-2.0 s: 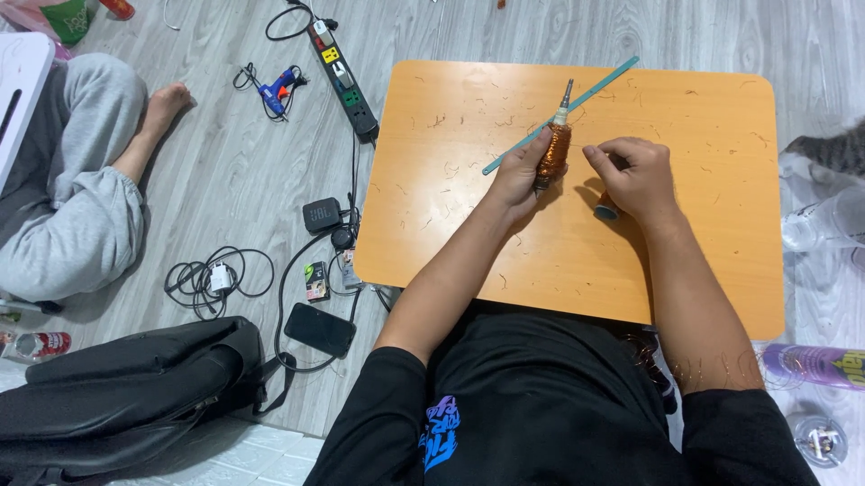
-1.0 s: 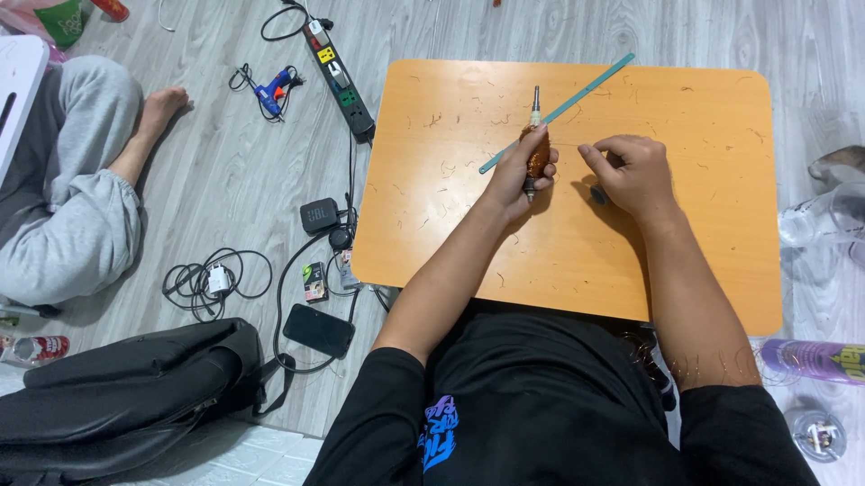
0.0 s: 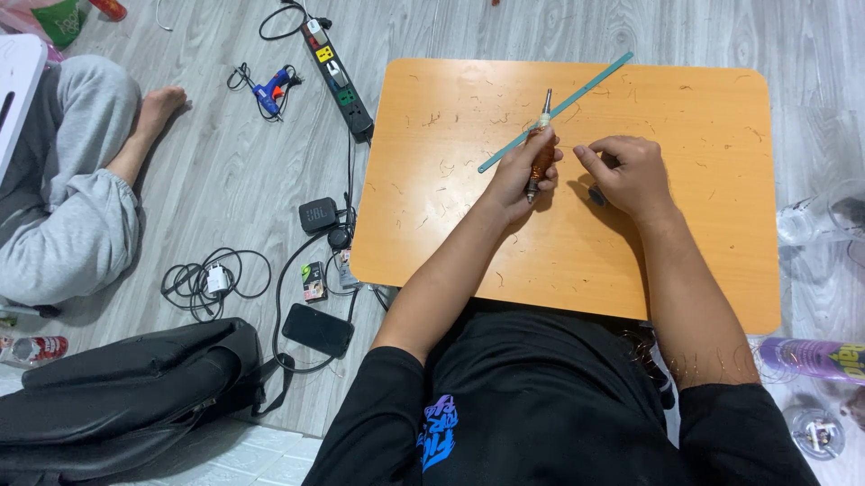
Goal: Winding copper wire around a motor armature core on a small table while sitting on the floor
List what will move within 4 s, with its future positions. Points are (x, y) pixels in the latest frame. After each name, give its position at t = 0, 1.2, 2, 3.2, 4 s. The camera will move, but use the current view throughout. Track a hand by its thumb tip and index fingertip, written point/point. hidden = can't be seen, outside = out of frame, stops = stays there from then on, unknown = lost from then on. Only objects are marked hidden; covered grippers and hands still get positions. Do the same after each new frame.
copper-wound motor armature: (541, 155) (542, 152) (545, 150) (546, 134) (545, 141)
left hand: (547, 125)/(554, 139) (548, 128)/(548, 137) (554, 136)/(553, 138) (522, 119)/(547, 125) (525, 121)/(550, 131)

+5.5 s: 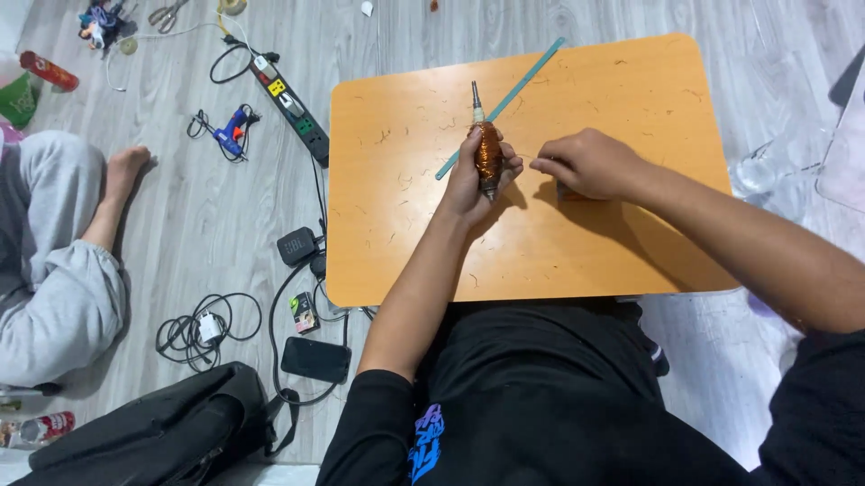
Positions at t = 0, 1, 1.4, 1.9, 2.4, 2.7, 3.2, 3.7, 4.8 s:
copper-wound motor armature: (487, 151) (483, 147) (482, 143) (483, 141) (483, 143) (484, 144) (494, 135) (491, 127) (515, 145)
spool of copper wire: (578, 192) (509, 199) (525, 195) (532, 194) (531, 196) (534, 199) stops
left hand: (473, 127)/(497, 135) (472, 123)/(494, 132) (472, 120)/(498, 123) (474, 125)/(492, 123) (481, 123)/(495, 126) (464, 122)/(493, 123) (470, 125)/(500, 122) (475, 133)/(481, 126) (512, 144)/(524, 118)
right hand: (544, 165)/(547, 171) (535, 144)/(537, 147) (526, 150)/(529, 154) (524, 143)/(528, 148) (523, 149)/(529, 151) (524, 146)/(530, 151) (528, 141)/(532, 148) (522, 150)/(522, 159) (536, 136)/(544, 139)

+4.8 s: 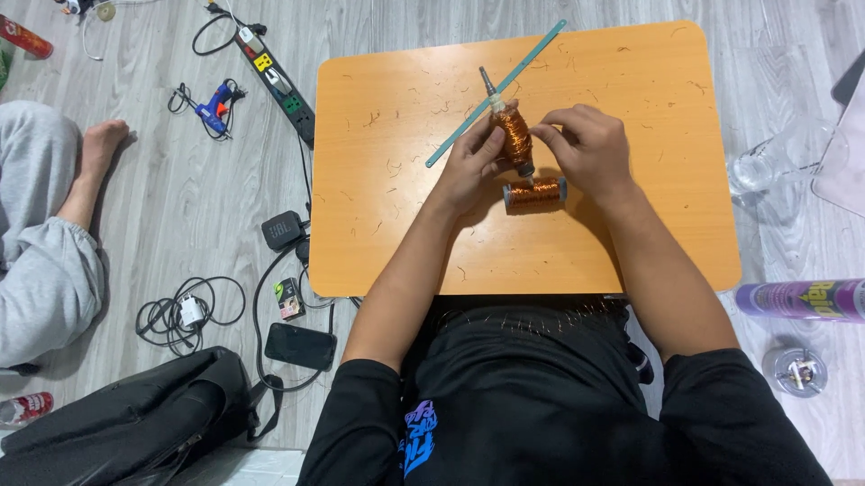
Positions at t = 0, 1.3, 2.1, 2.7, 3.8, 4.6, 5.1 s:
copper-wound motor armature: (511, 135) (501, 121) (512, 141) (483, 139) (486, 132) (477, 133) (484, 145)
spool of copper wire: (535, 193) (530, 206) (530, 206) (530, 206) (533, 209) (561, 221) (561, 221)
left hand: (507, 134)/(521, 106) (519, 137)/(490, 113) (496, 128)/(504, 108) (467, 110)/(496, 109) (456, 113)/(495, 119) (451, 114)/(483, 124) (491, 136)/(492, 137)
right hand: (533, 125)/(541, 129) (519, 159)/(515, 150) (531, 122)/(549, 121) (516, 126)/(537, 148) (588, 84)/(573, 102) (570, 98)/(567, 112) (536, 124)/(540, 129)

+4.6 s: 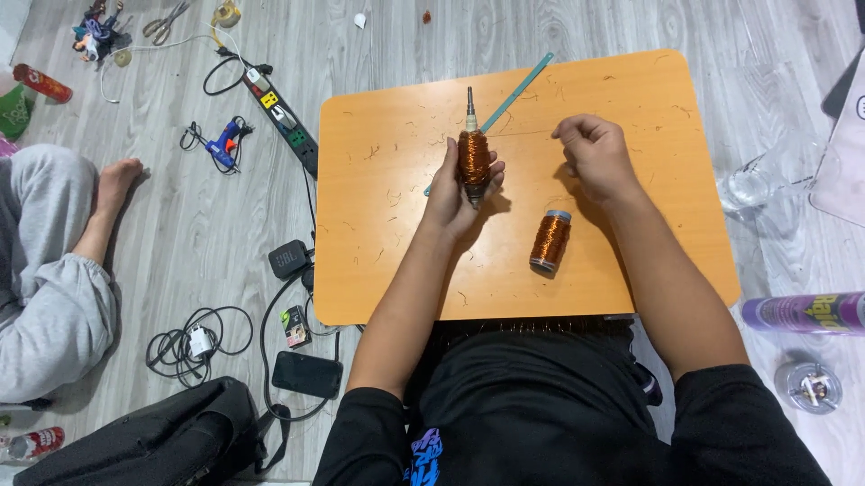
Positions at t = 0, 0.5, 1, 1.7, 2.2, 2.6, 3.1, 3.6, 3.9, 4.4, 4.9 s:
copper-wound motor armature: (473, 157) (479, 167) (476, 155) (479, 162) (485, 161) stops
left hand: (447, 139)/(478, 147) (486, 159)/(488, 160) (472, 147)/(479, 145) (477, 140)/(479, 144) (464, 136)/(488, 139) (483, 145)/(486, 145) (461, 138)/(502, 149) (494, 146)/(492, 151) (475, 138)/(498, 147) (483, 144)/(482, 151) (467, 139)/(485, 146)
right hand: (561, 120)/(558, 134) (529, 146)/(533, 150) (532, 139)/(536, 147) (528, 155)/(532, 160) (526, 161)/(529, 166) (527, 158)/(530, 166) (525, 158)/(535, 162) (522, 162)/(534, 165) (526, 156)/(537, 164) (526, 152)/(538, 164) (527, 149)/(540, 160)

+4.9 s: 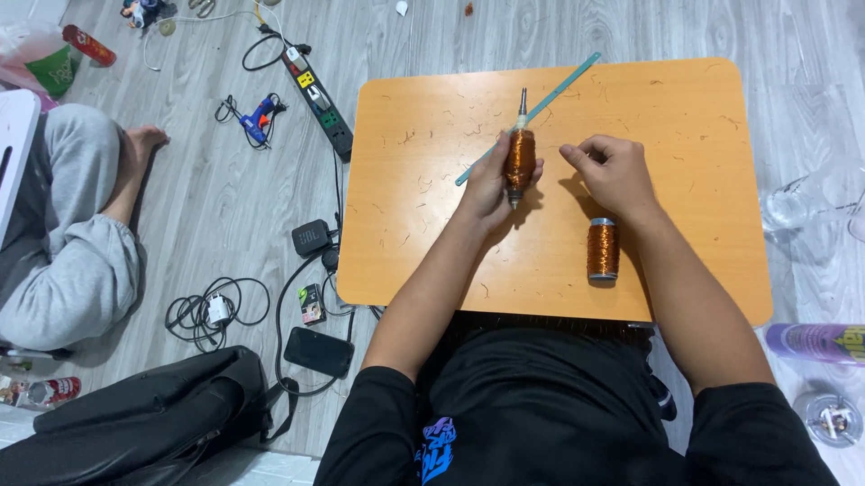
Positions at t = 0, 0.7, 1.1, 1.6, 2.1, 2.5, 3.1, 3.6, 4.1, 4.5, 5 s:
copper-wound motor armature: (519, 158) (514, 156) (508, 158) (505, 155) (497, 156) (504, 155) (506, 148) (508, 154) (499, 157) (507, 160) (504, 165)
left hand: (501, 133)/(518, 142) (502, 134)/(516, 141) (486, 128)/(517, 139) (489, 129)/(514, 134) (468, 131)/(508, 136) (502, 139)/(516, 142) (479, 131)/(512, 132) (500, 129)/(518, 136) (475, 129)/(506, 143) (506, 134)/(516, 142) (490, 126)/(519, 147)
right hand: (561, 148)/(572, 161) (558, 153)/(570, 164) (557, 157)/(569, 167) (560, 154)/(570, 167) (562, 149)/(572, 163) (566, 150)/(572, 157) (569, 147)/(571, 153) (575, 141)/(578, 148) (577, 139)/(580, 147) (579, 138)/(581, 147) (585, 131)/(588, 142)

